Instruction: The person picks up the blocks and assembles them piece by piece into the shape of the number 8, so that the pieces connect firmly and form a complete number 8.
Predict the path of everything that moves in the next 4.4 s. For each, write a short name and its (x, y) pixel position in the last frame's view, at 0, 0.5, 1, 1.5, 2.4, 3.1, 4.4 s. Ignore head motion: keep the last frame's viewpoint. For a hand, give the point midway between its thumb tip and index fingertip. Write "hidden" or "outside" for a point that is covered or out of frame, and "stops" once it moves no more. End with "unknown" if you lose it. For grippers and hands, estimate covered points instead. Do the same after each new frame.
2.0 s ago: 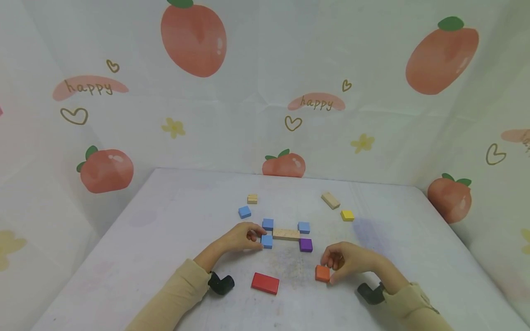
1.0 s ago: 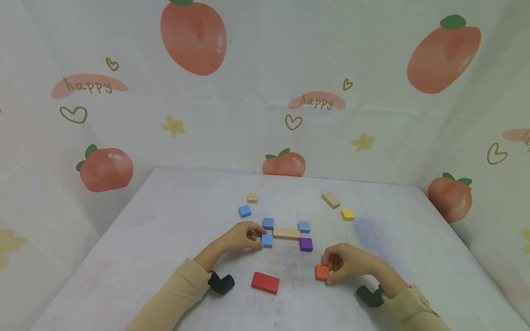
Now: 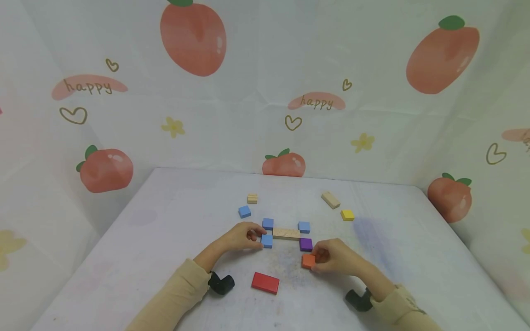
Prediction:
left hand: (262, 243) (262, 243) (262, 243) (262, 243) (253, 232) (235, 210) (238, 213)

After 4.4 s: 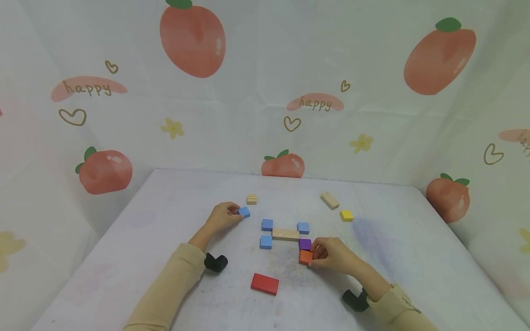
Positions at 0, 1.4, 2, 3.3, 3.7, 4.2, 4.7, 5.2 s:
blue square block: (243, 212) (254, 225) (262, 244) (268, 255) stops
left hand: (238, 214) (248, 229) (255, 248) (262, 259) stops

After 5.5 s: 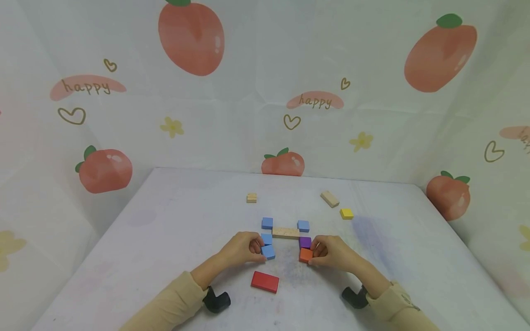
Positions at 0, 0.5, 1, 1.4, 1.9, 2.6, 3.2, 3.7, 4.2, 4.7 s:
red rectangular block: (265, 281) (265, 281) (265, 281) (265, 281) (266, 282) (266, 282) (271, 276) (278, 267) (284, 262) (287, 261)
left hand: (262, 257) (261, 256) (259, 258) (258, 272) (256, 282) (256, 283) (262, 277) (269, 269) (276, 265) (280, 265)

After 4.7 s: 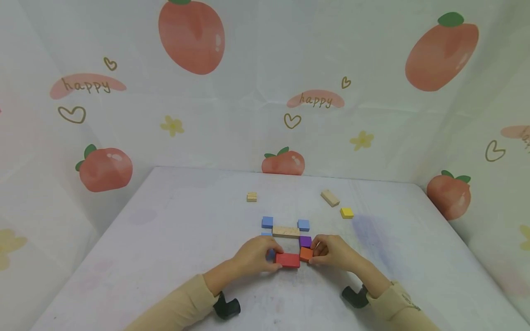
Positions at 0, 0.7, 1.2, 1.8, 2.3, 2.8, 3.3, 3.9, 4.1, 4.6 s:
left hand: (280, 264) (281, 264) (280, 265) (280, 266) (280, 266) (280, 266) (266, 255) (265, 254) (265, 254) (263, 241)

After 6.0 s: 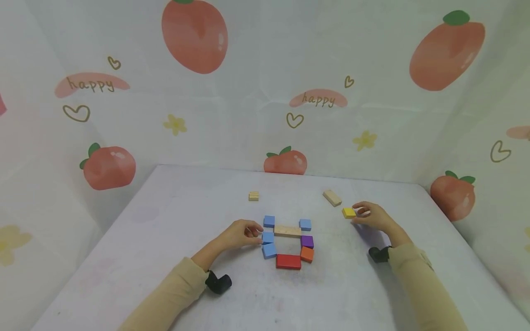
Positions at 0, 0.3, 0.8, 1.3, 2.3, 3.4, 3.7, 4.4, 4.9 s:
yellow square block: (349, 212) (349, 213) (349, 212) (348, 213) (330, 210) (312, 211) (309, 211) (305, 212) (304, 212)
right hand: (352, 216) (351, 216) (351, 216) (350, 216) (331, 211) (313, 212) (311, 212) (307, 214) (305, 214)

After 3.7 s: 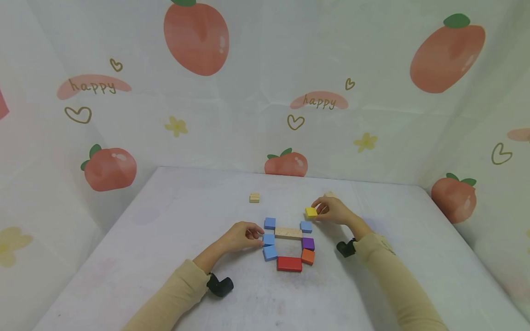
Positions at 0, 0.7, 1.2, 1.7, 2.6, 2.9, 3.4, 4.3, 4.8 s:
left hand: (261, 241) (261, 242) (261, 241) (260, 241) (260, 241) (260, 241) (260, 241) (255, 225) (248, 205)

